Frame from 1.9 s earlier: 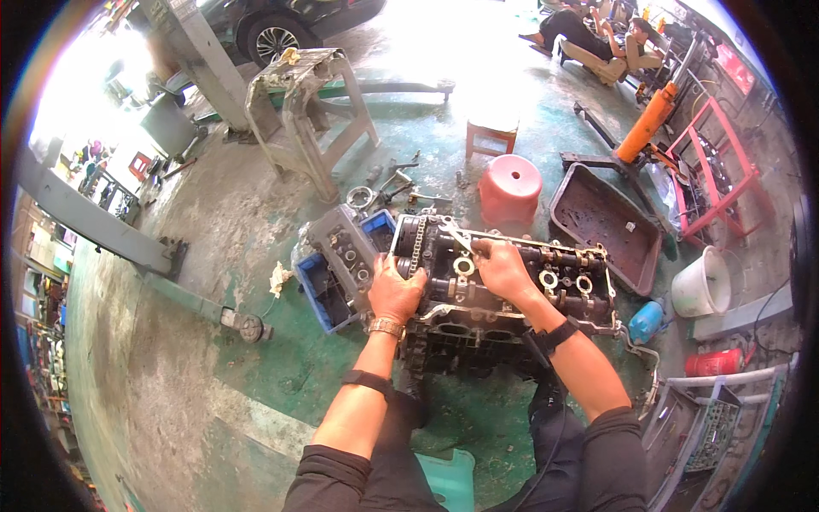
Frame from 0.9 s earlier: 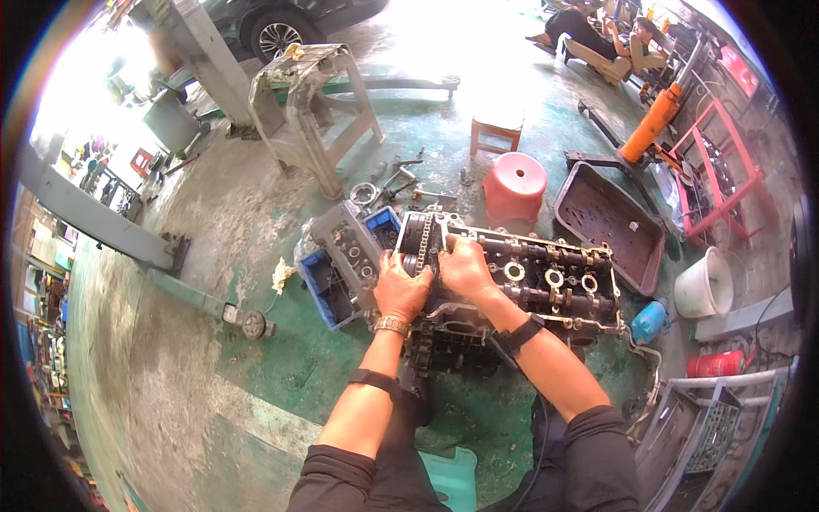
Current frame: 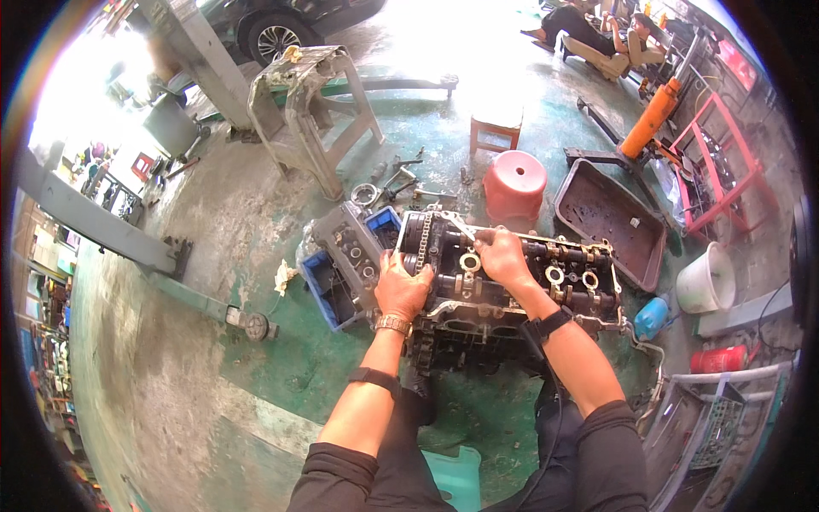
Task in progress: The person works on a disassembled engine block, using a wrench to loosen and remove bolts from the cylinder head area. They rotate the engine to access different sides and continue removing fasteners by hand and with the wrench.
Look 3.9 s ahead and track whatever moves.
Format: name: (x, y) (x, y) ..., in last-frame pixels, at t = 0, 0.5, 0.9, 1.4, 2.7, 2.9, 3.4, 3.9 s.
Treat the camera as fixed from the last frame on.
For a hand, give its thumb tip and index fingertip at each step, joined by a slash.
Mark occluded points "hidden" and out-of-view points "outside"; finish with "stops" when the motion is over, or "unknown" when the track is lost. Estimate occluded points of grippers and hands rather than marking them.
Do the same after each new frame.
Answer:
silver combination wrench: (472, 239) (454, 245) (478, 232) (471, 270) (469, 241) (477, 258) (466, 303) (472, 294)
left hand: (428, 265)/(398, 251) (428, 266)/(400, 249) (427, 267)/(396, 249) (429, 266)/(398, 251) (427, 266)/(398, 249) (428, 260)/(395, 249) (411, 252)/(402, 252) (421, 253)/(409, 254)
right hand: (477, 243)/(477, 237) (452, 252)/(458, 243) (483, 236)/(483, 236) (479, 279)/(478, 271) (479, 240)/(482, 236) (487, 263)/(489, 261) (476, 313)/(481, 310) (486, 299)/(486, 294)

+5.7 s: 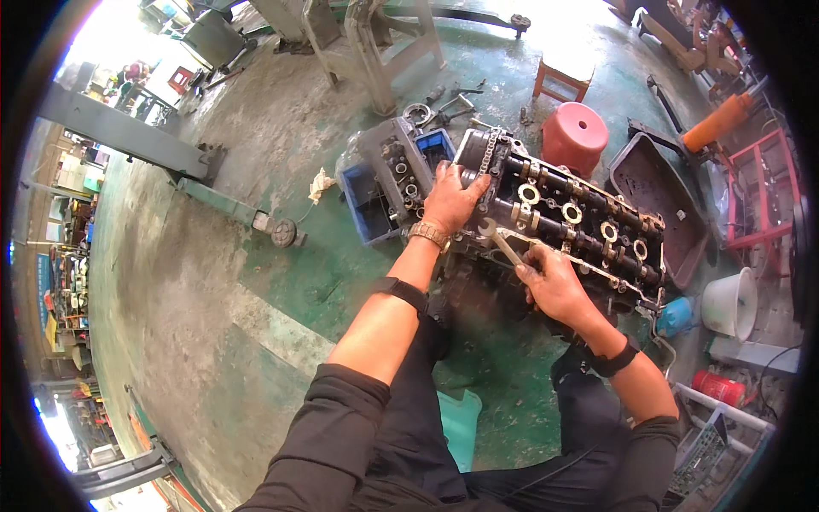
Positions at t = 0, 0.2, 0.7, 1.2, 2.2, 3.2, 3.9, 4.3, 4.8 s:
silver combination wrench: (513, 257) (513, 249) (512, 234) (522, 204) (517, 231) (510, 226) (514, 208) (530, 207) (511, 236)
right hand: (517, 268)/(521, 269) (517, 260)/(521, 263) (517, 243)/(521, 247) (534, 208)/(538, 198) (528, 245)/(530, 237) (517, 233)/(519, 231) (525, 211)/(527, 203) (537, 213)/(541, 206) (515, 246)/(517, 242)

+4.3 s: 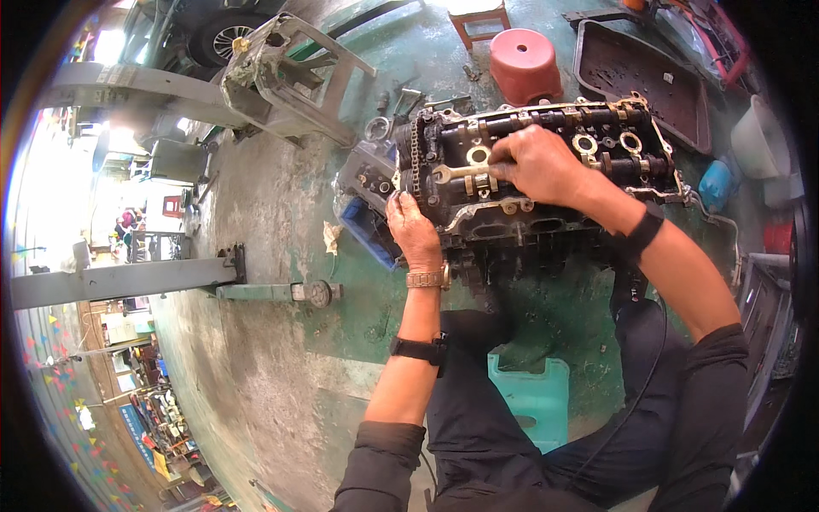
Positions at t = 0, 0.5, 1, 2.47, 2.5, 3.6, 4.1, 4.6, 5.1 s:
silver combination wrench: (485, 169) (481, 209) (479, 200) (474, 149) (473, 146) (467, 138) (461, 138) (465, 121) (479, 130)
right hand: (495, 172)/(496, 161) (489, 216)/(492, 211) (489, 206)/(490, 203) (486, 155)/(481, 150) (486, 149)/(481, 143) (480, 146)/(477, 140) (464, 148)/(462, 143) (482, 132)/(473, 125) (488, 136)/(488, 130)

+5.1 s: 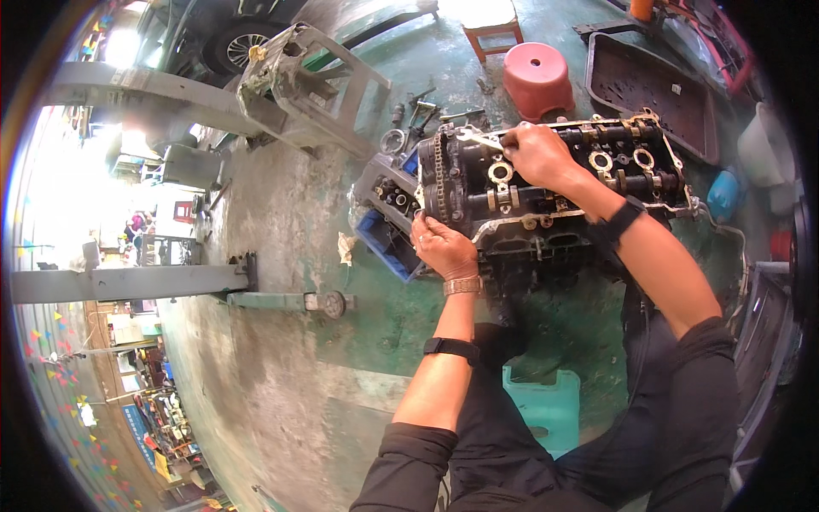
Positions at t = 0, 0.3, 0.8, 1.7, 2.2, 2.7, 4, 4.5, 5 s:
silver combination wrench: (499, 146) (503, 185) (495, 184) (610, 154) (605, 158) (601, 164) stops
left hand: (428, 217)/(422, 212) (428, 216)/(422, 211) (430, 216)/(424, 211) (429, 216)/(423, 212) (429, 217)/(424, 211) (432, 217)/(426, 209) (450, 206)/(442, 199) stops
right hand: (508, 152)/(507, 146) (515, 193)/(514, 184) (507, 193)/(505, 187) (622, 165)/(619, 151) (619, 174)/(618, 162) (613, 176)/(616, 166) (479, 203)/(484, 194) (478, 204)/(483, 192) (474, 206)/(477, 192)

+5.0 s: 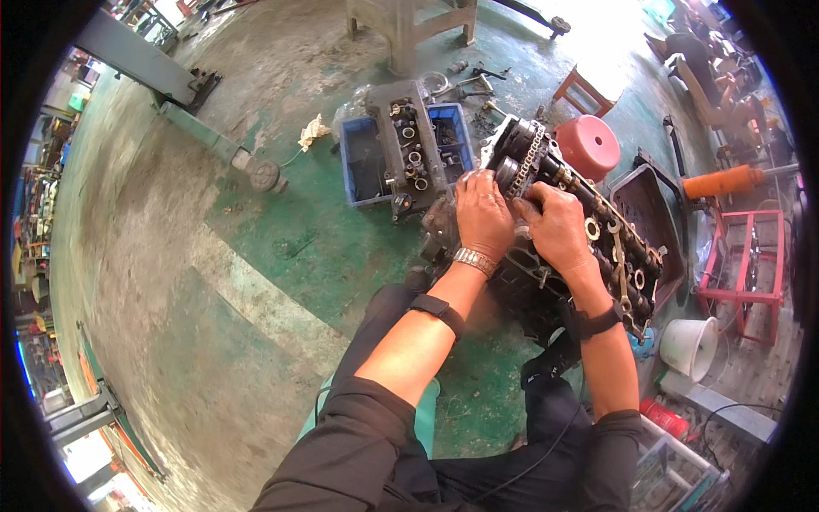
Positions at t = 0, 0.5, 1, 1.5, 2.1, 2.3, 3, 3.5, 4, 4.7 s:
left hand: (494, 184)/(492, 173) (486, 183)/(483, 173) (476, 180)/(471, 169) (469, 176)/(465, 166) (464, 174)/(457, 163) (464, 173)/(459, 162) (464, 171)/(458, 161) (463, 170)/(458, 160) (468, 175)/(459, 165) (484, 186)/(481, 184)
right hand: (522, 204)/(531, 196) (519, 200)/(525, 202) (505, 203)/(512, 198) (496, 203)/(503, 199) (499, 195)/(501, 193) (497, 197)/(498, 193) (500, 199)/(501, 193) (499, 200)/(502, 194) (502, 201)/(508, 196) (511, 207)/(522, 199)

